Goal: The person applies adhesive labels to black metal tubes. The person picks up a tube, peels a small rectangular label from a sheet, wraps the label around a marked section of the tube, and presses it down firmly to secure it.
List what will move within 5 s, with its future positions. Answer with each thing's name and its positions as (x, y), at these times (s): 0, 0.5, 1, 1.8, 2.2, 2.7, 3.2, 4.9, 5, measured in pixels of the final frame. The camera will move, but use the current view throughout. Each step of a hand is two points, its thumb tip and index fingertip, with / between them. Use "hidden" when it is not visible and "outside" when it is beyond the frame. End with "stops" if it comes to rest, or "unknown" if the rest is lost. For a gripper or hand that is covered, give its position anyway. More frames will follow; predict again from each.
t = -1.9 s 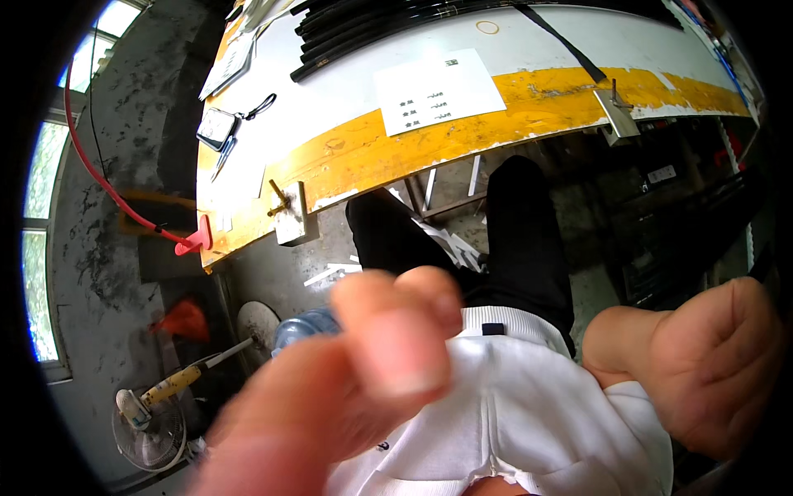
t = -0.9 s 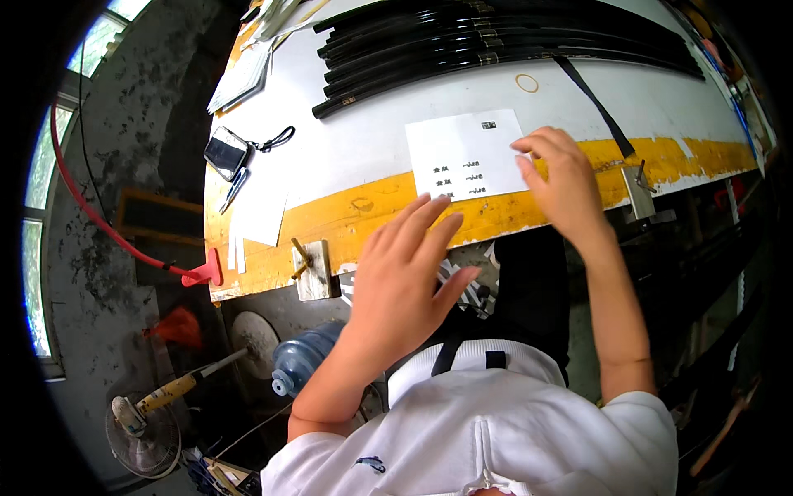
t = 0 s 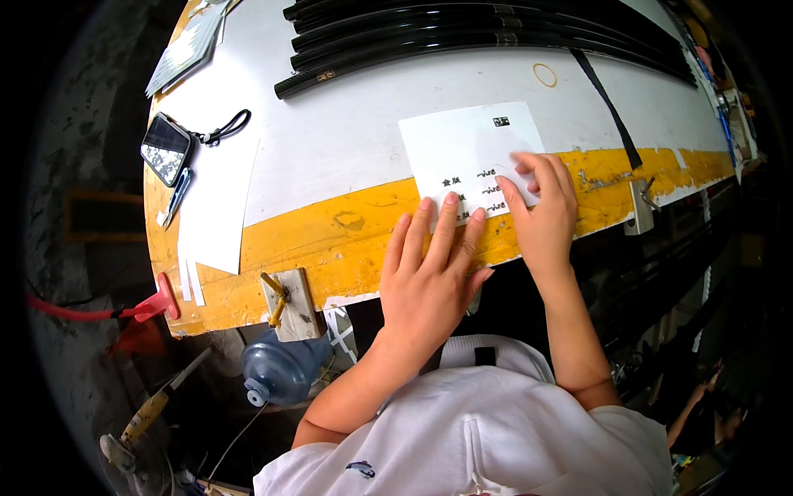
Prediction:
black tube with gold bands: (506, 40) (506, 40) (506, 40) (515, 48) (689, 231) (669, 292) (685, 310) (686, 318) (686, 318)
clear label with gold cursive script: (487, 172) (488, 173) (530, 189) (655, 246) (715, 293) (696, 345) (708, 350) stops
left hand: (482, 269)/(482, 213) (478, 267)/(482, 215) (478, 267)/(484, 215) (485, 58)/(474, 40) (670, 252)/(649, 231) (654, 322)/(652, 272) (674, 337)/(664, 282) (672, 335)/(671, 290) (672, 335)/(671, 289)
right hand: (505, 179)/(513, 168) (505, 165)/(515, 163) (538, 184)/(545, 176) (638, 251)/(642, 247) (689, 286)/(695, 286) (680, 337)/(692, 336) stops

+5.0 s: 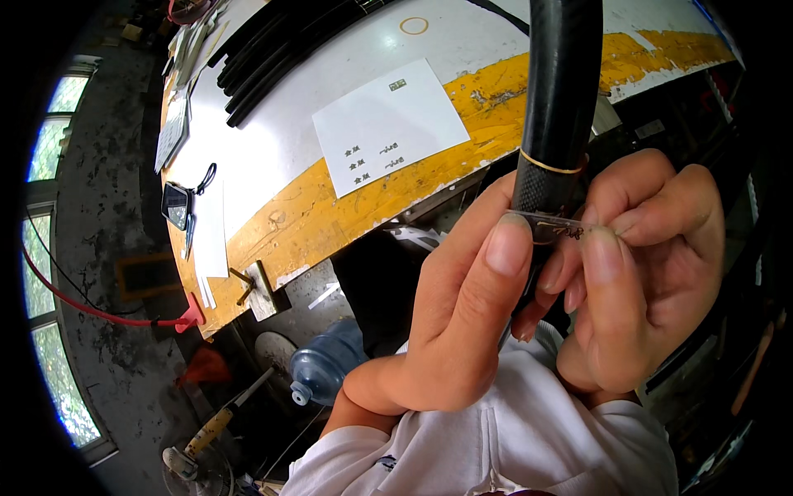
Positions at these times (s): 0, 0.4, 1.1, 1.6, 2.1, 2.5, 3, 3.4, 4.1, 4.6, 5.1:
black tube with gold bands: (548, 188) (545, 188) (542, 187) (538, 187) (559, 198) (571, 187) (567, 196) (565, 195) stops
left hand: (502, 227)/(566, 164) (501, 228)/(563, 163) (507, 228)/(558, 159) (493, 203)/(547, 170) (493, 199)/(553, 171) (511, 207)/(546, 153) (511, 209)/(541, 157) (525, 212)/(556, 158) (533, 212)/(562, 161) (534, 212)/(564, 160) (530, 205)/(563, 159)
right hand: (596, 233)/(628, 216) (592, 233)/(623, 216) (588, 225)/(622, 216) (590, 219)/(609, 215) (598, 220)/(600, 211) (607, 257)/(631, 242) (614, 244)/(636, 221) (621, 235)/(635, 214) (619, 228)/(633, 208) (622, 235)/(636, 215) (623, 229)/(630, 212)

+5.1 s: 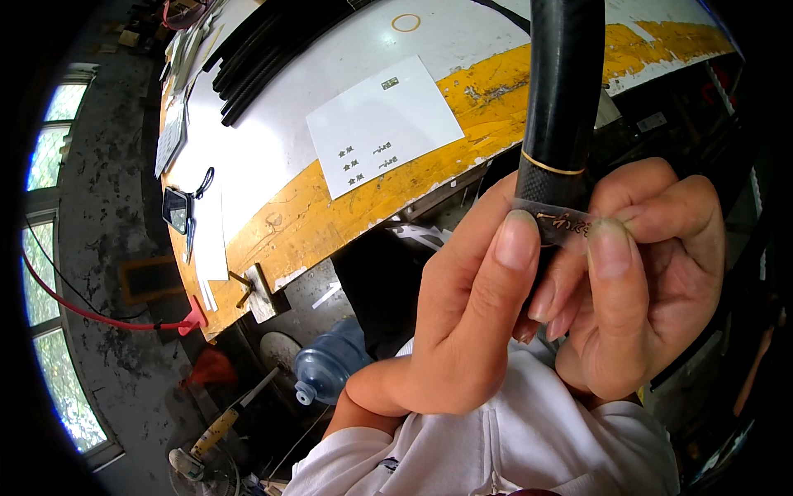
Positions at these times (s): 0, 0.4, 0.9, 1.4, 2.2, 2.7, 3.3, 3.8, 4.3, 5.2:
black tube with gold bands: (550, 190) (546, 195) (538, 202) (537, 205) (533, 199) (557, 193) (579, 187) (688, 122) (465, 35) (439, 117)
clear label with gold cursive script: (558, 219) (556, 215) (555, 219) (548, 214) (543, 209) (567, 205) (597, 199) hidden hidden hidden
left hand: (517, 205)/(558, 154) (507, 196)/(556, 158) (509, 216)/(568, 172) (510, 198)/(570, 166) (479, 163)/(564, 256) (514, 202)/(568, 254) (544, 185)/(600, 238) (528, 217)/(534, 192) (410, 229)/(356, 185) (328, 201)/(316, 185)
right hand: (619, 230)/(627, 211) (608, 217)/(619, 215) (605, 218)/(619, 211) (604, 213)/(611, 181) (577, 168)/(502, 172) (521, 186)/(501, 207) (684, 24)/(617, 64) (682, 33)/(670, 40) (681, 86)/(680, 69) (683, 49)/(675, 33)

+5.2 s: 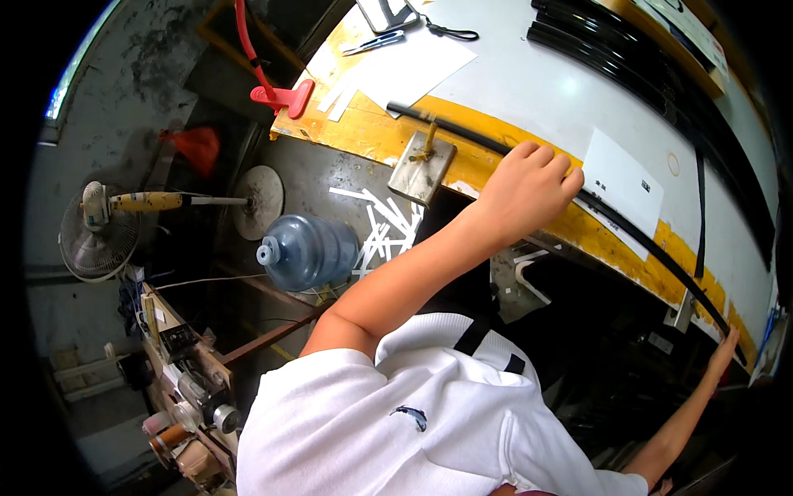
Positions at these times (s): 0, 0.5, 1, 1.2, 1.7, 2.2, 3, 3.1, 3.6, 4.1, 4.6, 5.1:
black tube with gold bands: (595, 202) (601, 232) (588, 238) (589, 240) (589, 240) (589, 240) (589, 240) (589, 240) (607, 237) (579, 213) stops
clear label with two gold characters: (601, 185) (601, 185) (601, 185) (601, 185) (601, 185) (599, 187) (610, 180) (582, 176) (478, 155) (447, 154) (457, 149) (460, 154)
left hand: (560, 192)/(572, 176) (565, 220)/(578, 203) (575, 239)/(587, 209) (583, 255)/(588, 208) (593, 262)/(591, 202) (591, 253)/(590, 204) (558, 230)/(557, 184) (478, 174)/(474, 132) (436, 194)/(420, 135) (434, 172)/(427, 164) (437, 159)/(424, 161) (435, 164)/(427, 165)
right hand: (727, 335)/(734, 324) (735, 327)/(740, 317) (711, 265)/(714, 251) (637, 220)/(643, 205) (605, 210)/(609, 203) (611, 197)/(618, 199) (626, 198)/(636, 186) (606, 200)/(616, 187) (511, 176)/(519, 165) (477, 188)/(486, 175) (481, 177)/(492, 158) (479, 181)/(491, 154)

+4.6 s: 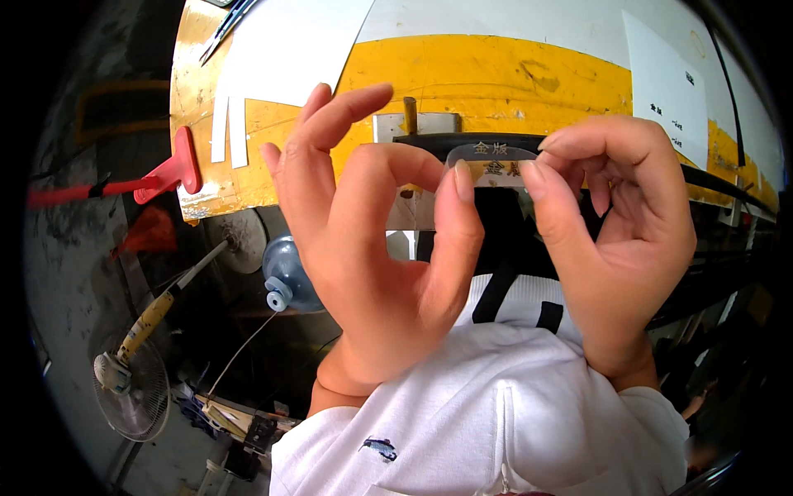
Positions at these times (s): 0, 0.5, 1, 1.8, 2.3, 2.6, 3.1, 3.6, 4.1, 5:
black tube with gold bands: (663, 167) (663, 167) (663, 167) (663, 167) (663, 167) (663, 167) (663, 167) (652, 165) (762, 282) (755, 328)
clear label with two gold characters: (498, 167) (484, 146) (482, 144) (481, 144) (482, 143) (487, 148) (494, 148) (485, 153) (677, 360) (694, 367)
left hand: (444, 171)/(423, 185) (432, 161)/(424, 174) (433, 160)/(423, 174) (433, 159)/(423, 175) (432, 158)/(422, 173) (442, 155)/(429, 173) (441, 152)/(425, 175) (426, 145)/(433, 130) (572, 375)/(579, 336) (641, 373)/(638, 361)
right hand: (535, 175)/(556, 146) (516, 160)/(531, 118) (512, 165)/(525, 126) (514, 165)/(529, 126) (527, 161)/(535, 131) (521, 215)/(497, 166) (504, 207)/(475, 138) (587, 180)/(600, 129) (714, 256)/(739, 250) (664, 376)/(689, 336)

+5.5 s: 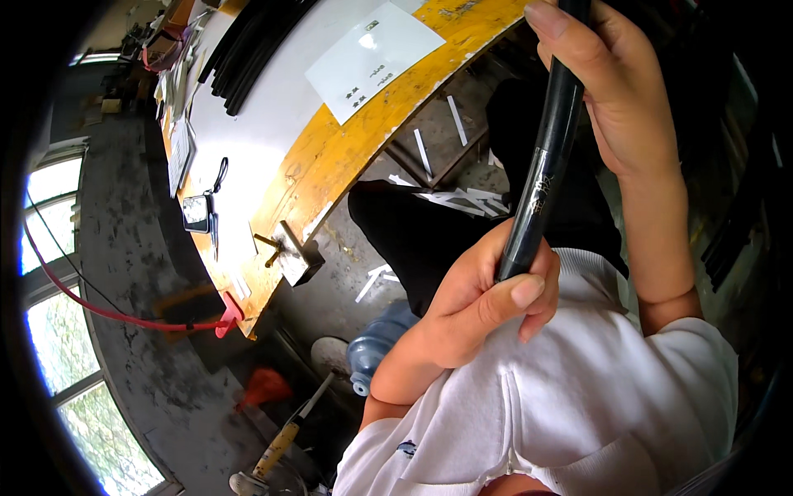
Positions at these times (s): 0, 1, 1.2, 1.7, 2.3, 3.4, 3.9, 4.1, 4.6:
black tube with gold bands: (572, 25) (732, 120) (722, 110) hidden hidden hidden hidden hidden hidden
black tube with gold bands: hidden outside outside outside outside (375, 97) (366, 103) (365, 106) (364, 110)
left hand: (538, 280)/(530, 280) (557, 204)/(553, 207) (557, 193)/(555, 197) (553, 194)/(549, 186) (404, 217)/(406, 210) (312, 212)/(287, 192) (314, 212)/(292, 191) (316, 210)/(296, 189) (325, 215)/(322, 179)
right hand: (532, 17)/(531, 31) (703, 162)/(716, 162) (705, 151)/(709, 158) (642, 17)/(637, 10) outside (464, 39)/(417, 28) (463, 46)/(421, 38) (463, 49)/(420, 42) (470, 53)/(429, 47)

